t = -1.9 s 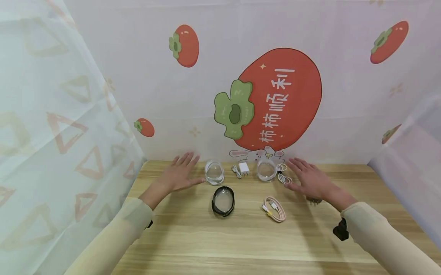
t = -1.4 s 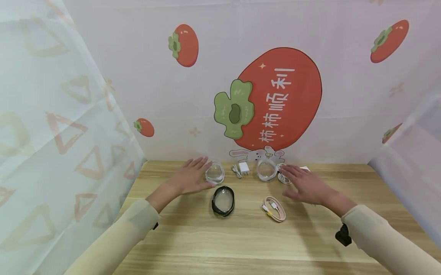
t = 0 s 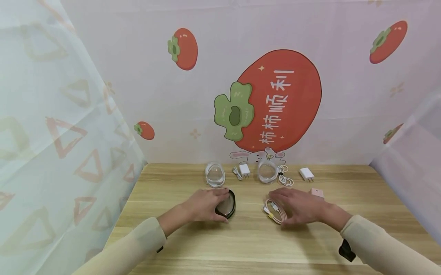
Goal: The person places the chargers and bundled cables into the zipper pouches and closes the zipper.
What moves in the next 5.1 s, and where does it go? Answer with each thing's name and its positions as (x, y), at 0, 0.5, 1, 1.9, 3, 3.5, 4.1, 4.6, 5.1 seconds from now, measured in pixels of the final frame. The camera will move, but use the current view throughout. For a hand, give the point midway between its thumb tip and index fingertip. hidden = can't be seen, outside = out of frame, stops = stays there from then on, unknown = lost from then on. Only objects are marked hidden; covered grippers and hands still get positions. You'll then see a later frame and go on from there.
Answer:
black-rimmed clear zipper pouch: (226, 204) (227, 202) (230, 198) (231, 194) (230, 194) stops
coiled pink cable: (275, 211) (275, 212) (275, 211) (273, 211) (268, 208) (264, 205) (258, 199) (250, 194) (242, 193)
left hand: (228, 210) (229, 208) (230, 204) (233, 201) (234, 195) (234, 190) (232, 190) (229, 189) (227, 188)
right hand: (274, 211) (275, 214) (274, 214) (272, 214) (268, 211) (264, 207) (258, 201) (249, 196) (242, 194)

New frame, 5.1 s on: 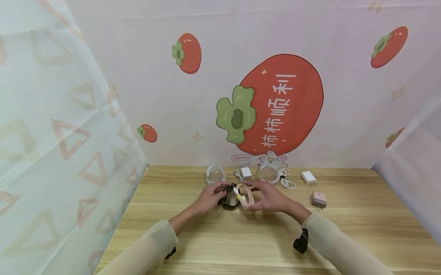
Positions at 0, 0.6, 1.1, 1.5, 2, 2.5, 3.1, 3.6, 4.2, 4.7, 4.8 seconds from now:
coiled pink cable: (244, 196) (240, 198) (238, 198) (237, 197) (235, 196) stops
right hand: (244, 197) (239, 200) (237, 200) (235, 200) (233, 199) (230, 202) (233, 198) stops

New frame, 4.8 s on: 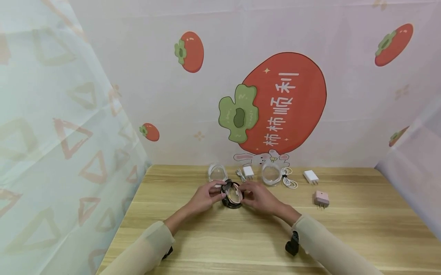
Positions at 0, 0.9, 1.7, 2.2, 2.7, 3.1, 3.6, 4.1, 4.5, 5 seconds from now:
right hand: (238, 197) (254, 191) (273, 188) (283, 189) (292, 189) (298, 190) (305, 192) (311, 195) (314, 197) (315, 198)

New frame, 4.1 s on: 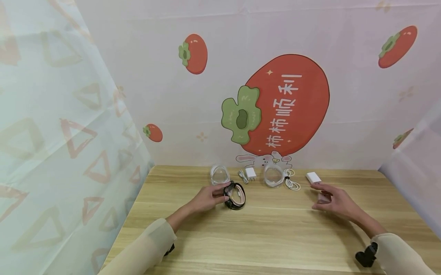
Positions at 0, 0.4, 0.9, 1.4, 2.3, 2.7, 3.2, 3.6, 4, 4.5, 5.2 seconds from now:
pink charger: (324, 199) (324, 199) (324, 198) (324, 199) (319, 197) (312, 195) (304, 192) (298, 190) (291, 188) (283, 188) (273, 188)
right hand: (313, 197) (316, 199) (318, 200) (318, 199) (312, 199) (305, 196) (298, 194) (291, 192) (285, 190) (276, 190) (267, 191)

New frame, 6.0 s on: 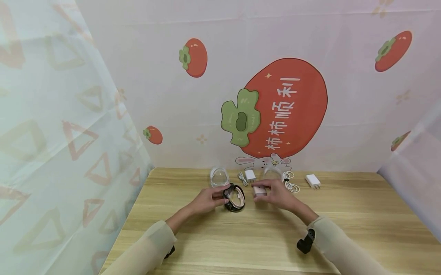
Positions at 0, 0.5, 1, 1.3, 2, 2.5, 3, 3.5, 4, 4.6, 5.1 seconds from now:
pink charger: (260, 191) (252, 192) (245, 193) (242, 194) (238, 194) (237, 194) (238, 195) (236, 194) stops
right hand: (254, 194) (245, 195) (237, 195) (235, 196) (232, 196) (238, 193) (240, 195) (239, 195) (238, 195) (239, 195) (243, 190)

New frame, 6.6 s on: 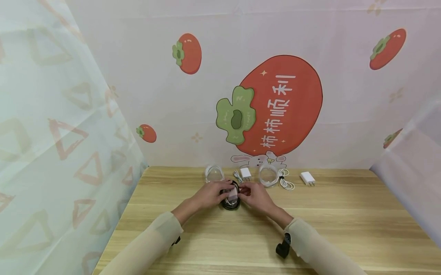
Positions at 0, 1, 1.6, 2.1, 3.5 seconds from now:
black-rimmed clear zipper pouch: (231, 196) (236, 195) (238, 196) stops
coiled pink cable: (232, 201) (237, 199) (239, 200) (239, 200) (242, 198)
right hand: (238, 193) (239, 186) (245, 190) (247, 189) (254, 196)

